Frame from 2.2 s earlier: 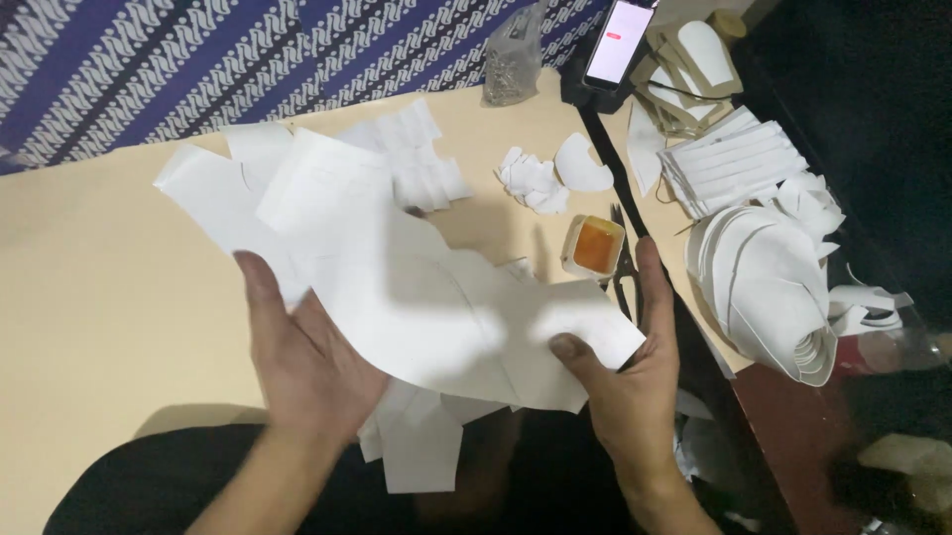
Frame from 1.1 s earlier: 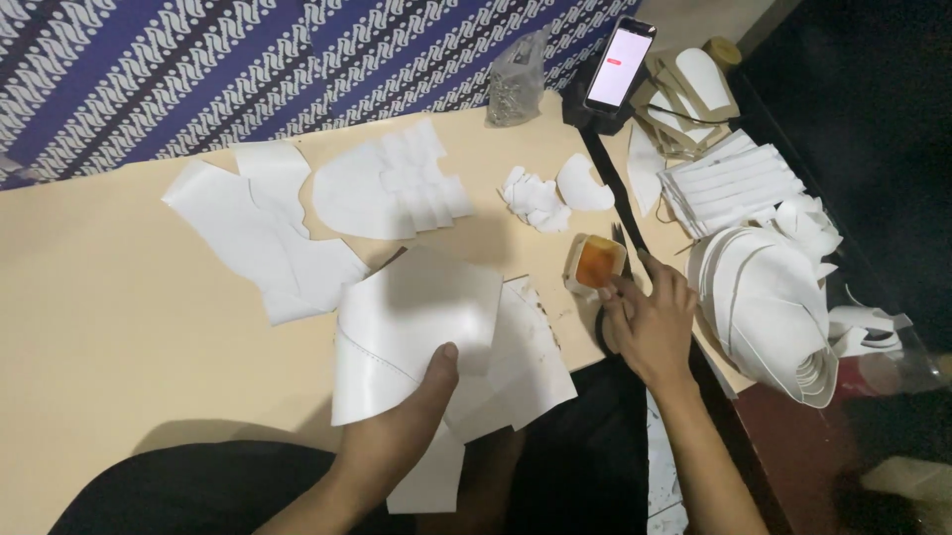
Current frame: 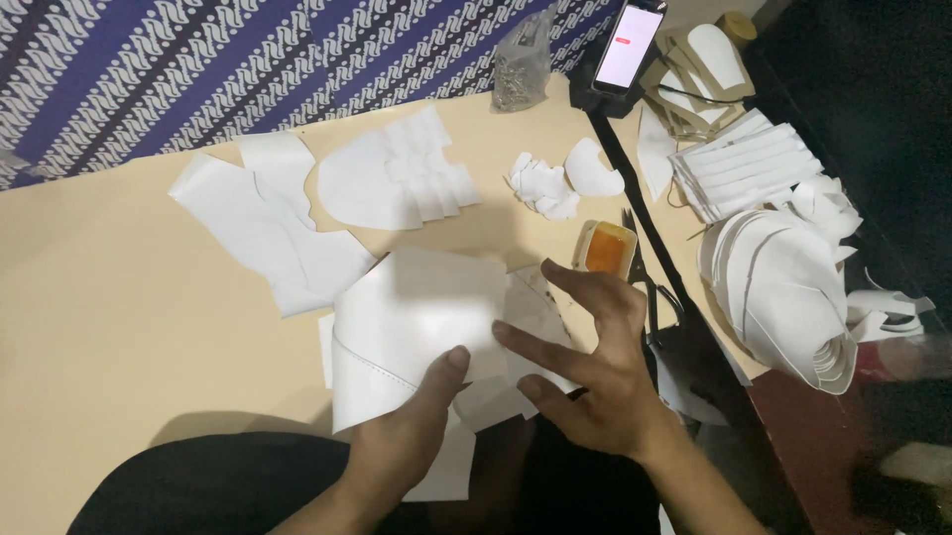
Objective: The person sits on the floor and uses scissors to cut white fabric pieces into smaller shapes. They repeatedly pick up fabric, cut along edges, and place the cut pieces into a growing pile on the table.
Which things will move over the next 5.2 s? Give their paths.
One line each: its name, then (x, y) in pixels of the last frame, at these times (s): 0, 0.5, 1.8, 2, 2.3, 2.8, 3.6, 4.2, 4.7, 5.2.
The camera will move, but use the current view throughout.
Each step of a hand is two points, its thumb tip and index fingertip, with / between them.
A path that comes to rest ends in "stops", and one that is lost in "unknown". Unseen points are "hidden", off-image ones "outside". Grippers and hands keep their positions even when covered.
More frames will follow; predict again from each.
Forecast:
white stitched fabric panel: (394, 334) (386, 329) (407, 297) (270, 289) (227, 296) (242, 286) (226, 275) stops
white stitched fabric panel: (449, 453) (449, 453) (449, 453) (449, 453) (449, 453) (449, 453) (449, 453) (445, 382) (376, 411) (359, 483)
left hand: (460, 350)/(449, 303) (448, 344)/(440, 301) (376, 290)/(340, 244) (224, 280)/(173, 261) (192, 290)/(131, 276) (228, 281)/(186, 276) (401, 331)/(402, 314) (454, 306)/(420, 289) (451, 306)/(449, 308) (481, 355)/(481, 339)
right hand: (521, 374)/(504, 332) (500, 391)/(495, 340) (493, 366)/(574, 246) (516, 372)/(581, 250) (537, 373)/(580, 272) (547, 371)/(580, 281) (668, 301)/(685, 270) (587, 276)/(611, 267) (609, 295)/(618, 287) (631, 294)/(652, 319)

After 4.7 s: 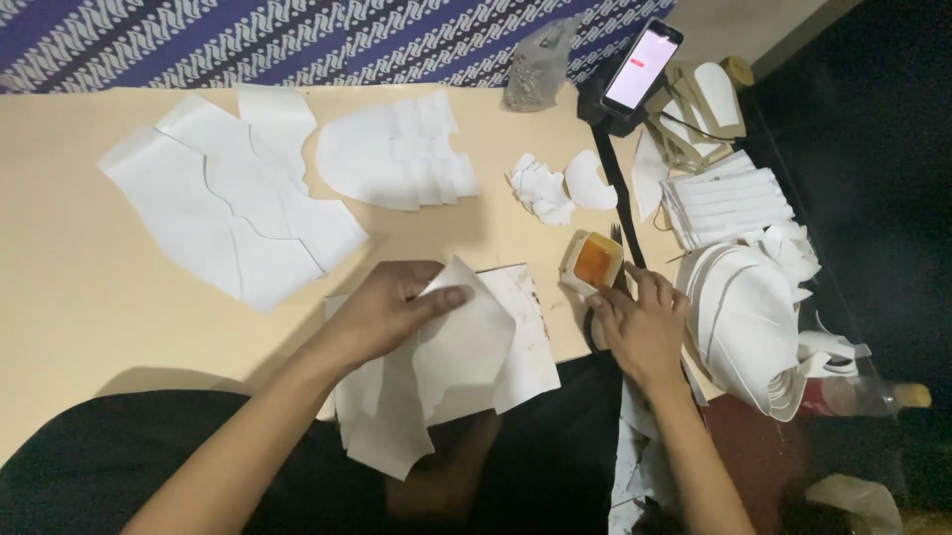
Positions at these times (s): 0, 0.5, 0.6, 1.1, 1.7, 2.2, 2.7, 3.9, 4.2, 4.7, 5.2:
white stitched fabric panel: (424, 357) (417, 381) (412, 384) (414, 429) (416, 430) (417, 409) (416, 379) (407, 308) (415, 302) (420, 304) (420, 290)
left hand: (452, 285)/(445, 289) (487, 333)/(482, 320) (496, 335)/(482, 314) (499, 381)/(500, 386) (494, 385)/(464, 400) (490, 358)/(509, 357) (455, 302)/(447, 274) (484, 337)/(451, 278) (482, 338)/(458, 278) (488, 335)/(452, 273) (472, 316)/(461, 259)
right hand: (594, 299)/(602, 293) (617, 300)/(633, 326) (614, 319)/(614, 332) (525, 384)/(503, 350) (540, 372)/(506, 351) (551, 397)/(510, 390) (580, 426)/(561, 420) (522, 323)/(542, 284) (524, 342)/(537, 279) (544, 346)/(544, 280) (510, 384)/(501, 320)

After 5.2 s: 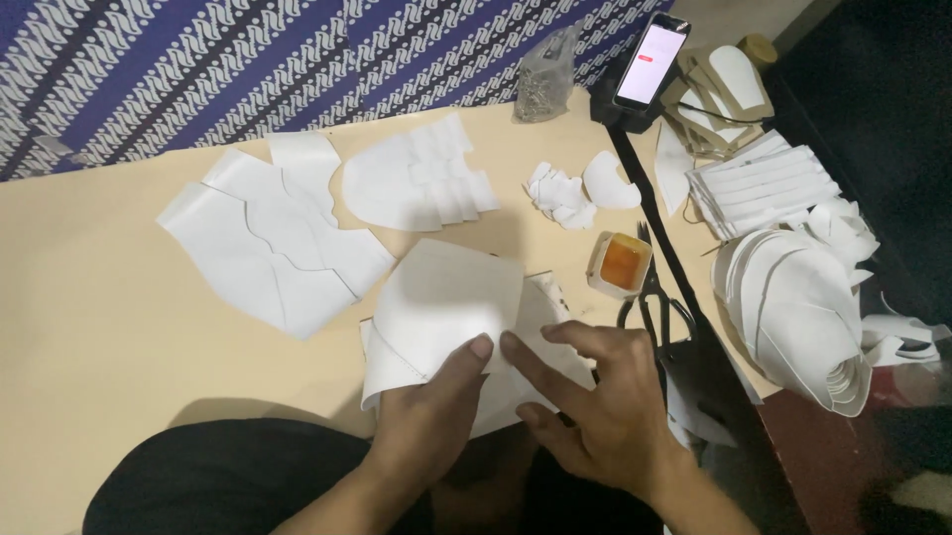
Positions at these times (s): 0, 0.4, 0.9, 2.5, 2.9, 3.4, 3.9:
white stitched fabric panel: (424, 320) (403, 322) (501, 375) (267, 331) stops
left hand: (481, 339)/(470, 282) (470, 335)/(449, 275) (518, 431)/(527, 350) (238, 300)/(246, 334) (526, 383)/(514, 354) (514, 320)/(519, 305) (629, 299)/(629, 248)
right hand: (525, 403)/(510, 340) (500, 412)/(495, 347) (555, 340)/(583, 228) (734, 295)/(795, 252) (656, 316)/(697, 270) (658, 280)/(679, 254) (646, 294)/(641, 251)

